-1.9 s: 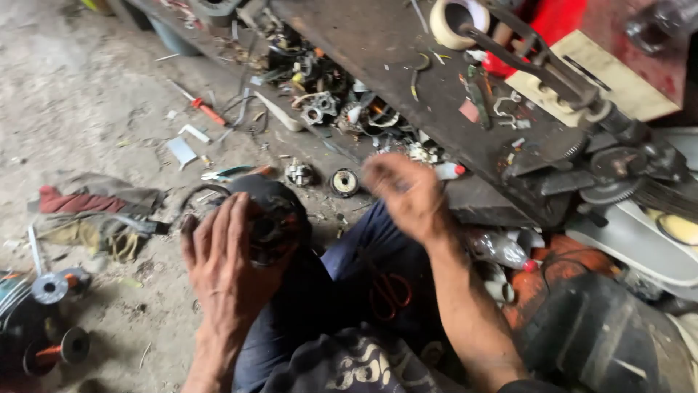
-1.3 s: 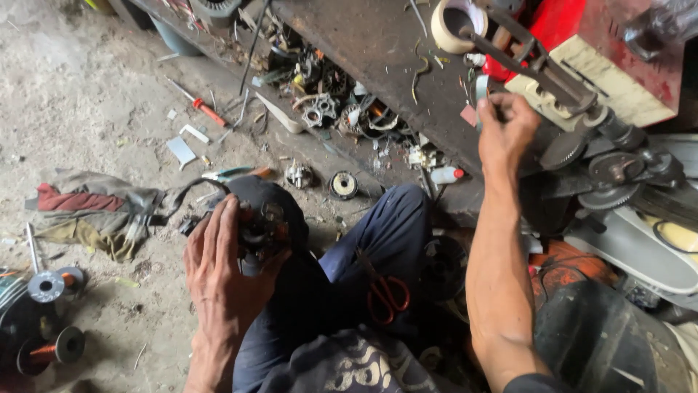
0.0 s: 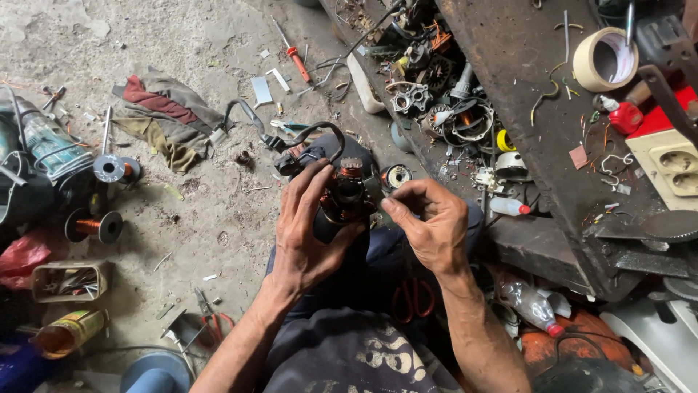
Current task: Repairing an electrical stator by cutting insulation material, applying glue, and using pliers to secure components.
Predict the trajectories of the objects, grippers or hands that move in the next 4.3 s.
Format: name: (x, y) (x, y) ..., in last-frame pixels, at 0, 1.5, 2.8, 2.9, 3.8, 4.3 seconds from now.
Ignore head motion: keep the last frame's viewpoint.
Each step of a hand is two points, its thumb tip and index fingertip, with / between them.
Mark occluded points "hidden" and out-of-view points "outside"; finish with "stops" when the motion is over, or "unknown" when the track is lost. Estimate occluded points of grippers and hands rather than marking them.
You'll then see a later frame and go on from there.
grey-green insulation strip: (376, 194) (502, 200) (498, 197) (498, 197) (497, 201) (496, 213)
red-handled scissors: (411, 290) (426, 288) (483, 287) stops
left hand: (362, 222)/(330, 167) (490, 229)/(481, 231) (485, 217)/(478, 229) (484, 217)/(478, 230) (484, 226)/(479, 241) (478, 237)/(476, 248)
right hand: (386, 202)/(395, 196) (413, 308)/(419, 314) (469, 286)/(460, 309) stops

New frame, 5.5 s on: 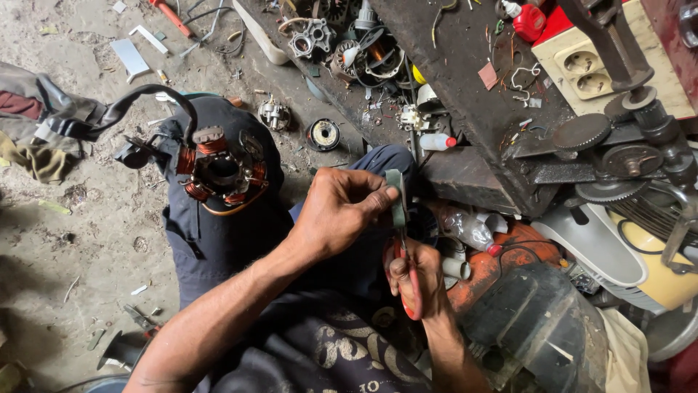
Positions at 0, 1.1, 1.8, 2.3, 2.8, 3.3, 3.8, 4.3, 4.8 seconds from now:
stator with copper coils and black cable: (221, 169) (221, 169) (221, 169) (221, 169) (226, 176) (236, 187) stops
grey-green insulation strip: (396, 196) (380, 185) (393, 206) (298, 243) (259, 198) (256, 185) (254, 180) (258, 190) (262, 198)
red-handled scissors: (402, 251) (349, 262) (339, 278) stops
left hand: (394, 193)/(390, 210) (374, 180)/(371, 185) (355, 244)/(353, 230) (286, 268)/(280, 251) (225, 194)/(233, 194) (222, 176)/(219, 178) (221, 180)/(224, 180) (235, 178)/(228, 178) (230, 176)/(213, 156)
right hand: (389, 254)/(392, 280) (355, 284)/(360, 260) (425, 200)/(421, 198) (313, 251)/(310, 219) (268, 193)/(278, 188) (262, 178)/(272, 177) (261, 180)/(273, 184) (258, 177)/(263, 180) (251, 179)/(261, 182)

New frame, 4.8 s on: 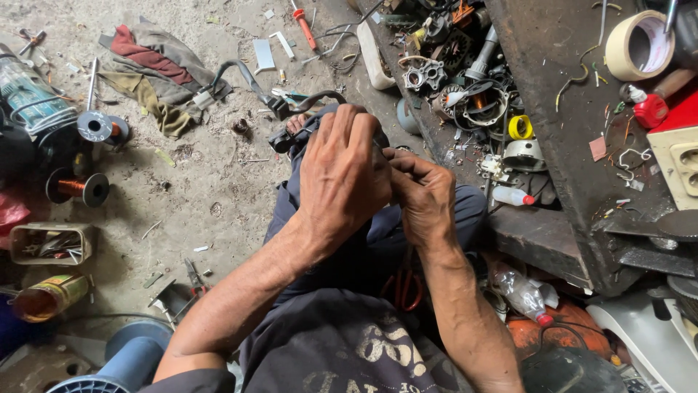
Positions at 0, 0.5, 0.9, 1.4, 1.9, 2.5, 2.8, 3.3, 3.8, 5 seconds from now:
stator with copper coils and black cable: (358, 169) (351, 178) (350, 176) (351, 174) (351, 173) (352, 169) (340, 181) (345, 184) (337, 184) (335, 188)
grey-green insulation strip: (385, 183) (383, 192) (381, 192) hidden hidden (378, 158) (369, 177) (368, 177) (358, 175) (352, 176)
left hand: (371, 156)/(371, 135) (366, 196)/(372, 150) (367, 182)/(368, 144) (360, 183)/(361, 154) (363, 186)/(363, 156) (387, 192)/(366, 141) (380, 215)/(362, 162) (372, 236)/(365, 175) (346, 198)/(350, 167) (334, 188)/(348, 163)
right hand: (378, 165)/(383, 170) (381, 179)/(382, 178) (379, 177)/(377, 168) (377, 172)/(375, 178) (378, 171)/(375, 176) (385, 170)/(382, 172) (387, 187)/(384, 192) (383, 183)/(382, 189) (374, 177)/(377, 190) (369, 184)/(372, 198)

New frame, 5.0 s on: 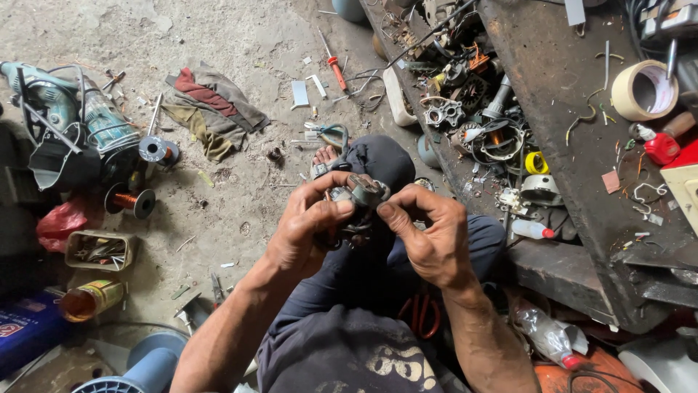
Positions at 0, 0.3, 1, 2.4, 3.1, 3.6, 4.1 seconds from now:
stator with copper coils and black cable: (351, 210) (352, 214) (358, 212) (392, 150) (427, 205) (429, 221) (430, 231)
grey-green insulation strip: (366, 196) (360, 204) (368, 210) (429, 169) (427, 164) (447, 182) (449, 201)
left hand: (350, 204)/(364, 186) (360, 222)/(369, 198) (375, 257)/(372, 209) (400, 136)/(394, 116) (427, 222)/(453, 175) (413, 205)/(445, 212) (429, 208)/(448, 226)
right hand: (381, 205)/(384, 218) (378, 204)/(383, 215) (381, 211)/(390, 181) (446, 213)/(439, 131) (496, 223)/(497, 204) (472, 235)/(462, 206) (474, 260)/(476, 240)

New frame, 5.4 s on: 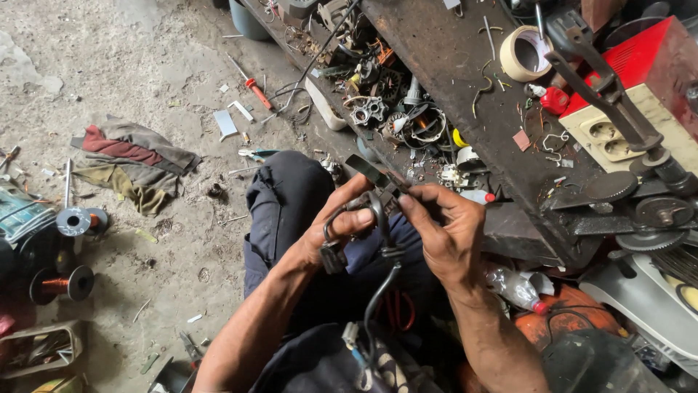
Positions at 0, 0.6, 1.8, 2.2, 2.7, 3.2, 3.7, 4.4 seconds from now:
stator with copper coils and black cable: (371, 213) (372, 216) (335, 185) (346, 183) (341, 187) (345, 185) (344, 178) (326, 147)
grey-green insulation strip: (368, 170) (366, 188) (317, 148) (326, 145) (323, 147) (330, 145) (332, 139) (316, 106)
small white glue bottle: (399, 122) (399, 122) (411, 159) (398, 171) (392, 172) (395, 169) (402, 167) (402, 128)
left hand: (381, 218)/(392, 162) (385, 228)/(383, 190) (334, 180)/(343, 152) (345, 177)/(356, 156) (348, 169)/(355, 157) (347, 171)/(352, 163) (346, 168)/(352, 165) (312, 123)/(321, 129)
right hand: (402, 198)/(404, 201) (390, 203)/(391, 202) (404, 164)/(406, 162) (385, 178)/(396, 167) (380, 177)/(389, 171) (385, 176)/(394, 170) (388, 179)/(396, 171) (396, 132)/(407, 130)

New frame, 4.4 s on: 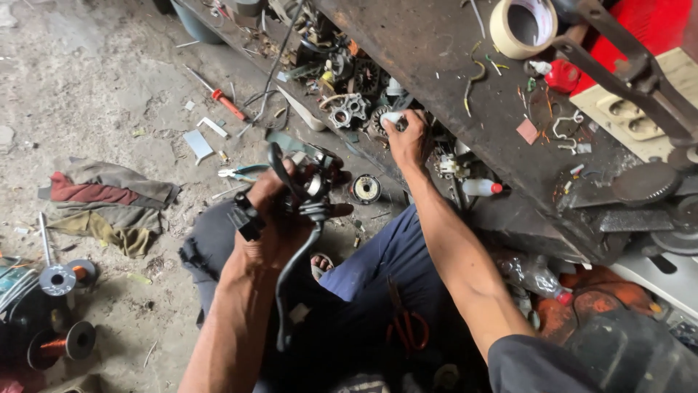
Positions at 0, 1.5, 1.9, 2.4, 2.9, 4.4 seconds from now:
stator with copper coils and black cable: (310, 188) (338, 197) (340, 206) (346, 206) (324, 207) (342, 209)
grey-green insulation strip: (288, 143) (342, 156) (343, 164) (349, 165) (311, 161) (330, 164)
red-handled scissors: (404, 317) (404, 317) (404, 317) (404, 317) (404, 317) (432, 228)
small white glue bottle: (392, 119) (375, 129) stops
left hand: (288, 165)/(299, 167) (320, 167)/(338, 173) (330, 164)/(351, 177) (328, 174)/(370, 182) (280, 174)/(348, 173) (340, 194)/(370, 180)
right hand: (385, 123)/(397, 118) (371, 205)/(354, 176) (363, 202)/(361, 202) (391, 179)/(341, 189) (425, 317)/(430, 292) (458, 257)/(420, 219)

